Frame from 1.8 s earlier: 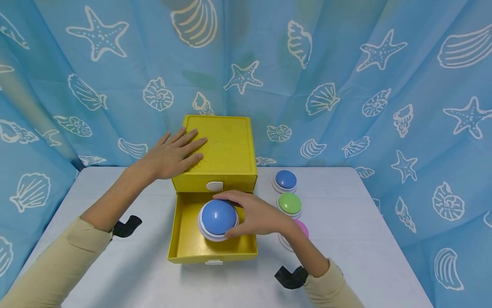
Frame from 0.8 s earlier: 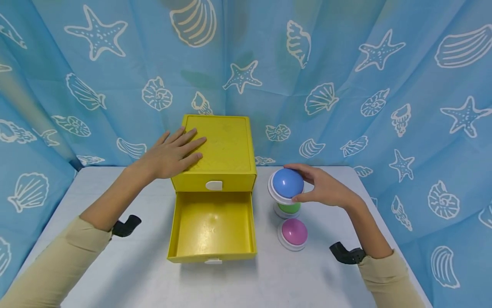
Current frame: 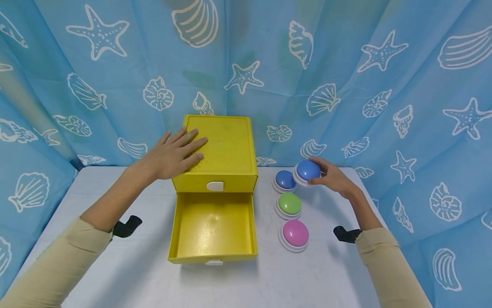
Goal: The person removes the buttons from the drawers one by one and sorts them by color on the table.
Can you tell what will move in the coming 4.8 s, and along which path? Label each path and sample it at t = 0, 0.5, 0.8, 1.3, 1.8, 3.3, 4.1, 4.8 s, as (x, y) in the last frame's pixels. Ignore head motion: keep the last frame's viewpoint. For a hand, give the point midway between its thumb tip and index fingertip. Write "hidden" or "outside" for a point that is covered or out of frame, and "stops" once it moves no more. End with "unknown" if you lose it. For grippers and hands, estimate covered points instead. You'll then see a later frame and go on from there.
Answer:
blue button: (307, 172) (314, 179) (312, 183) stops
right hand: (309, 170) (315, 176) (313, 179) (312, 178) (313, 178) (274, 215) (226, 271) (226, 263)

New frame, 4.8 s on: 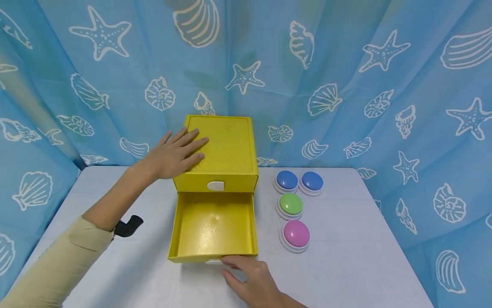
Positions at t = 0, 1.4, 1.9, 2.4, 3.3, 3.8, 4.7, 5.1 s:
yellow drawer with white handle: (214, 228) (215, 201) stops
yellow drawer with white handle: hidden (214, 214) (214, 214) (216, 212) (216, 216) (215, 221) (214, 233) (214, 233)
right hand: (227, 263) (223, 203) (224, 202) (223, 214) (224, 221) (225, 231) (224, 257) (226, 257)

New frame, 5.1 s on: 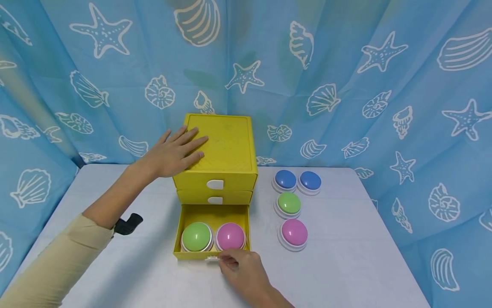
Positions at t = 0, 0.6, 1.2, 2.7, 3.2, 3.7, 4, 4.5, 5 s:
pink button: (231, 237) (231, 237) (230, 237) (252, 221) (288, 207) (310, 202) (315, 203) (321, 214) (324, 227)
right hand: (225, 255) (237, 230) (235, 233) (257, 218) (291, 205) (311, 200) (317, 201) (323, 210) (325, 223)

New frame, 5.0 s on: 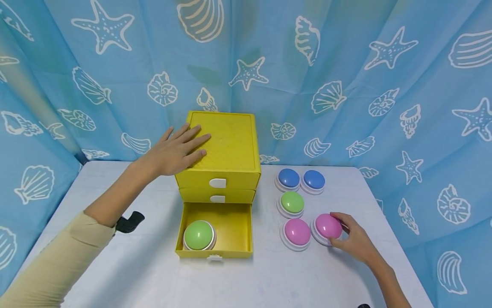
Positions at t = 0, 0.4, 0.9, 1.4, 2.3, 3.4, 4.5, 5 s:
green button: (199, 235) (199, 235) (199, 235) (199, 235) (199, 235) (199, 236) (218, 228) (249, 219)
right hand: (328, 223) (328, 228) (328, 228) (323, 220) (261, 215) (207, 230) (222, 224) (253, 215)

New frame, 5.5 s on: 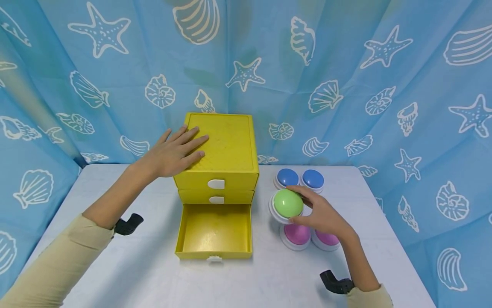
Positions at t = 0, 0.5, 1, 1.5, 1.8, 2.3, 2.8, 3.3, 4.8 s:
green button: (287, 205) (316, 197) (322, 200) (319, 203) stops
right hand: (289, 201) (316, 194) (323, 197) (320, 201) (320, 200) (319, 195) (298, 197) (264, 222) (224, 252)

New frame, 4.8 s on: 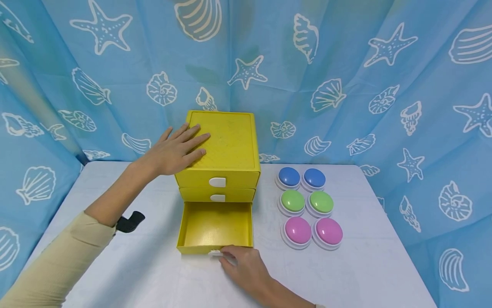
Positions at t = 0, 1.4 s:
yellow drawer with white handle: (216, 228) (217, 208)
right hand: (225, 251) (228, 209)

